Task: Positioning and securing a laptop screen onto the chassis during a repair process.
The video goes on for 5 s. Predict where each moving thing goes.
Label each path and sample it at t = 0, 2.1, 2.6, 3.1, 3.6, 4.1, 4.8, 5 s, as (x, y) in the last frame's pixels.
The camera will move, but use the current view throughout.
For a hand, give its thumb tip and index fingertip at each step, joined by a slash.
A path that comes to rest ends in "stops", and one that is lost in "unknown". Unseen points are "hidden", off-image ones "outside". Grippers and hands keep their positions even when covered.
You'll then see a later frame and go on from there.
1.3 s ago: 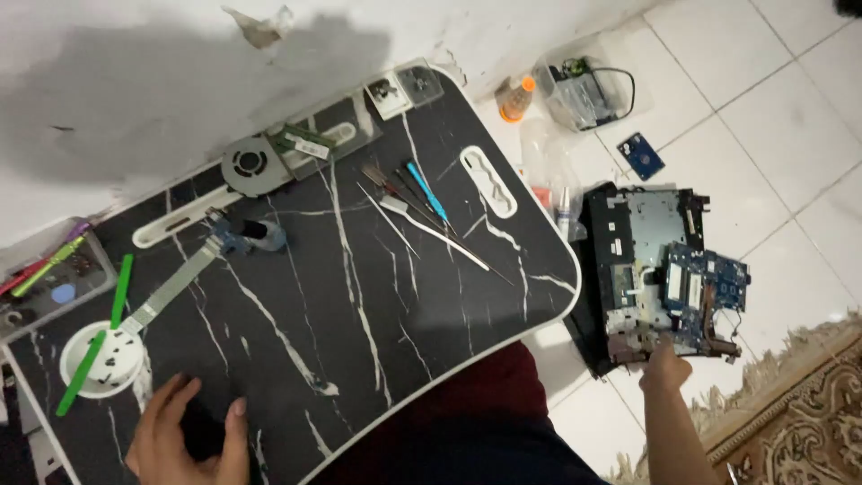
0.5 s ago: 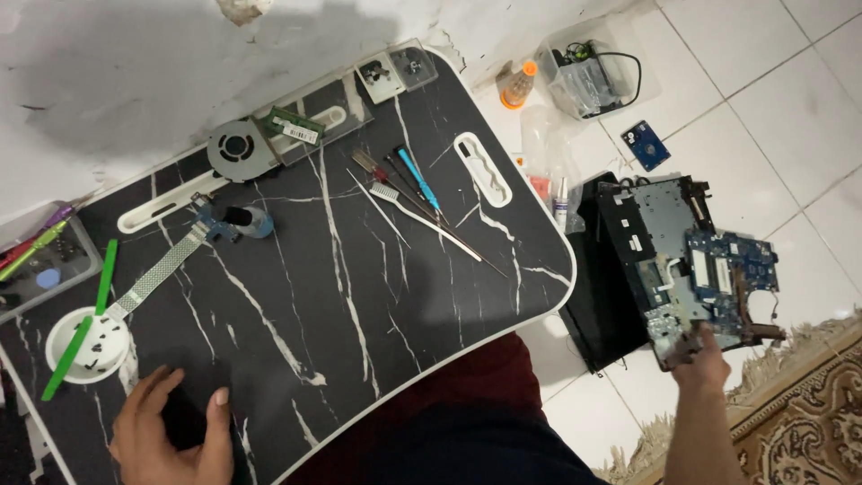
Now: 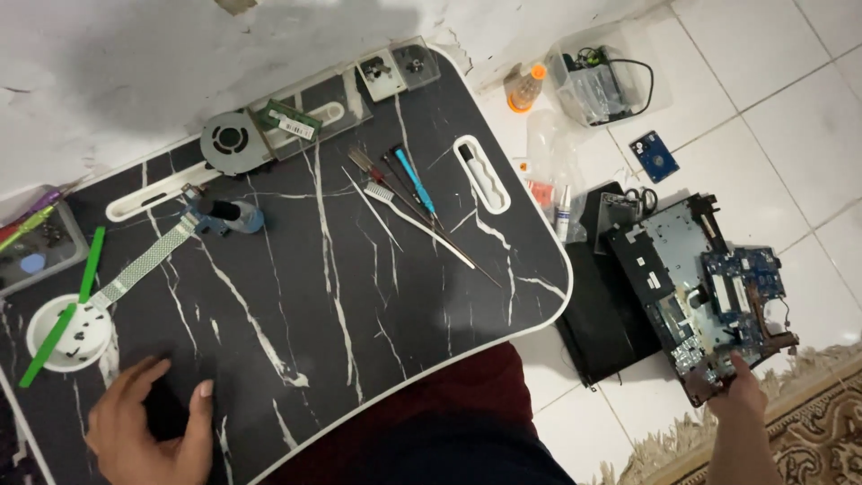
laptop chassis with blue motherboard: (698, 296) (659, 297) (659, 297) (659, 297) (659, 297) (659, 297) (706, 296) (716, 292)
black laptop screen: (603, 296) (603, 296) (603, 296) (604, 302) (604, 289) (608, 286) (612, 278) (612, 278)
left hand: (205, 374)/(169, 358) (146, 410)/(111, 389) (134, 420)/(113, 393) (145, 400)/(120, 380) (145, 399)/(118, 381) (165, 391)/(137, 379) (168, 396)/(133, 378) (168, 399)/(135, 380)

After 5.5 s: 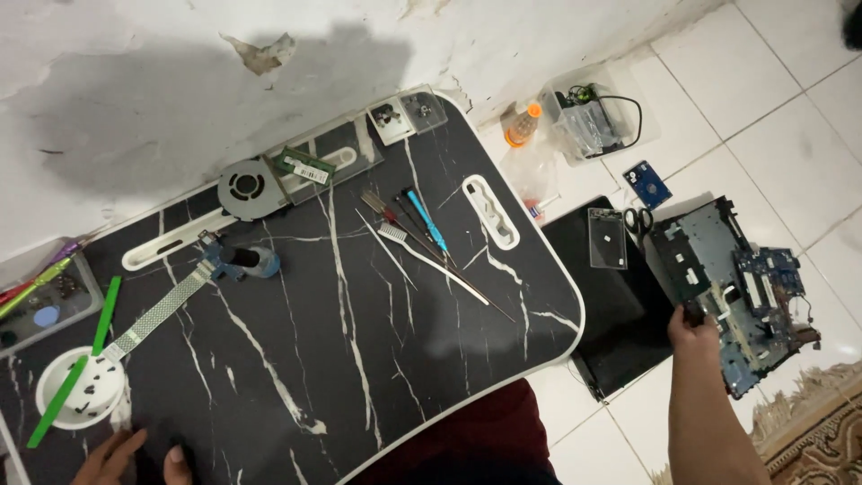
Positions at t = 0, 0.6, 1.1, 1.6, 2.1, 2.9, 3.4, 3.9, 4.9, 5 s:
laptop chassis with blue motherboard: (725, 294) (732, 285) (590, 351) stops
black laptop screen: (614, 299) (614, 299) (618, 301) (631, 296) (679, 313) hidden hidden (485, 404) (338, 420) (326, 425)
left hand: (176, 446)/(141, 426) (178, 438)/(145, 419) (192, 425)/(154, 418) (192, 428)/(157, 420) (181, 438)/(147, 424) (184, 434)/(148, 423) (202, 459)/(169, 433) outside/(228, 444) outside/(132, 471) outside
right hand: (713, 310)/(704, 300) (705, 309)/(696, 306) (632, 328)/(653, 358) (641, 348)/(647, 340) (727, 346)/(739, 331) unknown

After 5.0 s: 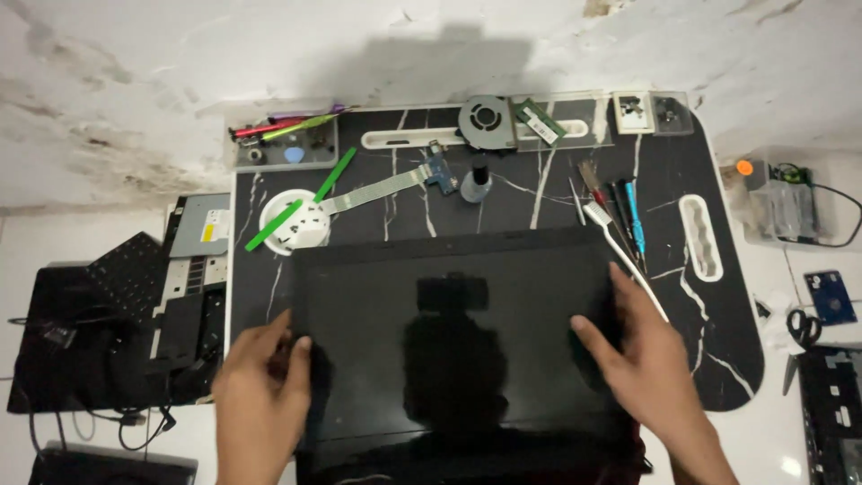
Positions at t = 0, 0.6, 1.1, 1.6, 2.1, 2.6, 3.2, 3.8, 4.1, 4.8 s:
black laptop screen: (461, 357) (448, 337) (477, 320) (479, 336) (480, 333) (477, 331) (477, 320) (480, 318) (482, 321) (483, 301)
left hand: (301, 343)/(291, 314) (296, 335)/(284, 307) (333, 312)/(323, 278) (328, 319)/(312, 288) (334, 313)/(320, 285) (334, 323)/(320, 307) (333, 341)/(318, 319) (323, 342)/(313, 310) (340, 299)/(323, 271) (343, 268)/(324, 236)
right hand: (581, 322)/(612, 266) (554, 299)/(596, 245) (591, 277)/(627, 226) (591, 302)/(629, 250) (610, 299)/(628, 253) (656, 370)/(647, 353) (645, 399)/(660, 352) (666, 373)/(661, 346) (624, 312)/(637, 277) (596, 266)/(632, 233)

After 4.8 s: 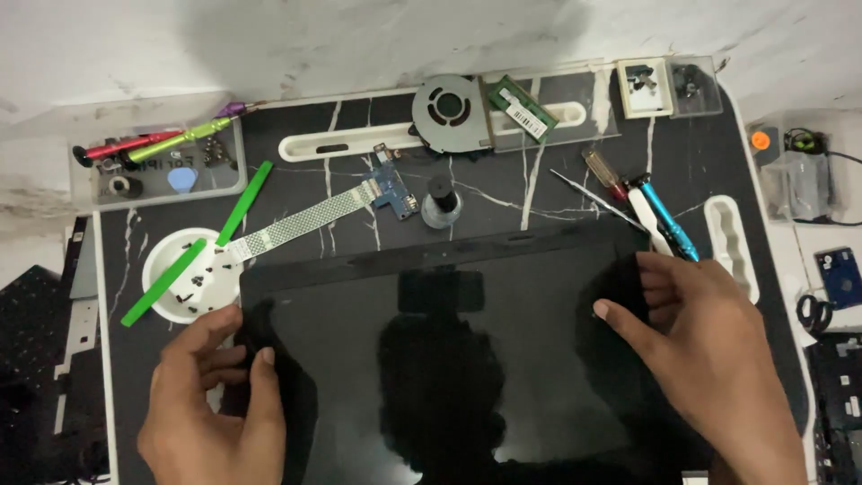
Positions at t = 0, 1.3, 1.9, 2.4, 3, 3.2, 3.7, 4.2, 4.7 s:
black laptop screen: (458, 370) (485, 361) (486, 358) (483, 343) stops
left hand: (261, 349)/(228, 309) (251, 340)/(239, 309) (246, 318)/(246, 348) (333, 308)/(320, 288) (435, 231)/(430, 187) stops
right hand: (601, 307)/(643, 257) (586, 307)/(656, 250) (597, 315)/(646, 262) (457, 240)/(419, 180) (454, 212)/(422, 193) (462, 211)/(426, 201) (455, 213)/(431, 188) stops

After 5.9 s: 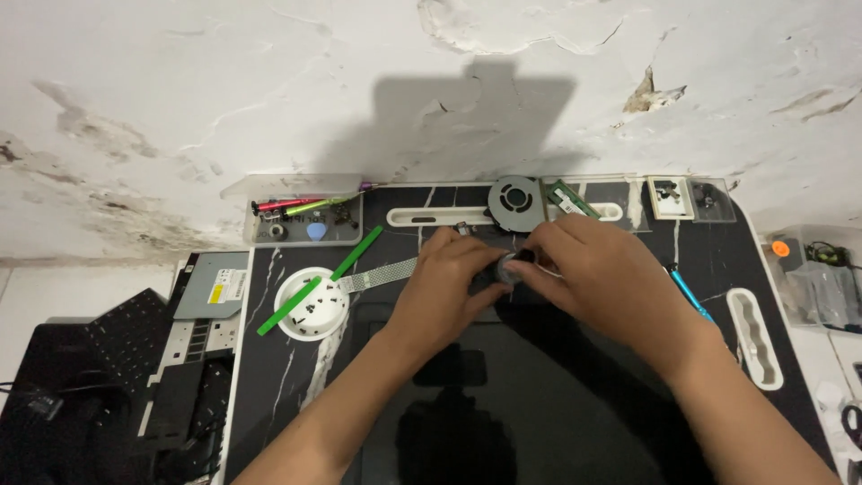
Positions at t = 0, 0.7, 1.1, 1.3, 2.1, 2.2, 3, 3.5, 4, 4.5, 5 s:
black laptop screen: (523, 404) (523, 404) (523, 404) (523, 404) (523, 404) (523, 404) (523, 404) (523, 404) (514, 413) (530, 410) (589, 393)
small bottle with black cap: (510, 268) (511, 266) (511, 265) (523, 264) (760, 243) hidden hidden hidden hidden hidden hidden
left hand: (507, 290)/(507, 254) (511, 290)/(508, 254) (511, 289)/(509, 254) (513, 293)/(510, 251) (509, 285)/(515, 259) (510, 286)/(515, 260) (505, 272)/(515, 258) (512, 303)/(519, 286) (540, 333)/(506, 301) (548, 318)/(507, 302) (477, 293)/(418, 282)
right hand: (514, 272)/(532, 252) (519, 275)/(516, 250) (520, 273)/(520, 251) (544, 265)/(540, 239) (757, 228)/(765, 224) (747, 247)/(745, 239) (731, 259)/(726, 245) (847, 265)/(836, 276) (623, 367)/(678, 336) (669, 343)/(691, 328) (823, 322)/(829, 289)

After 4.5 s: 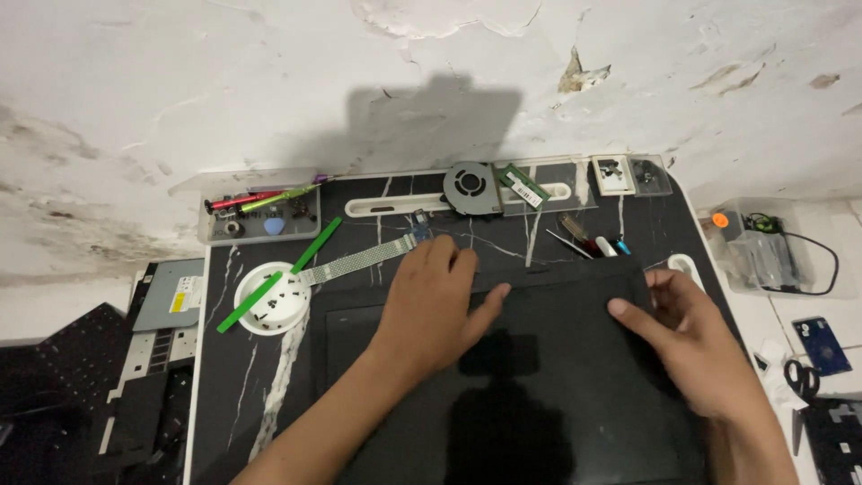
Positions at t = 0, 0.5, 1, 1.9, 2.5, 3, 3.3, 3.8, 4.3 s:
black laptop screen: (498, 384) (547, 357) (517, 312) (506, 354) (504, 353) (548, 361) (571, 359) (575, 360) (570, 366)
left hand: (504, 288)/(465, 277) (426, 259)/(369, 253) (315, 251)/(349, 242) (319, 249)/(337, 271) (321, 263)/(340, 265) (350, 297)/(381, 261) (370, 316)/(390, 230) (376, 350)/(400, 241) (375, 344)/(399, 248)
right hand: (617, 304)/(637, 289) (740, 267)/(745, 238) (700, 225)/(692, 202) (738, 271)/(692, 231) (712, 261)/(679, 230) (666, 234)/(653, 232) stops

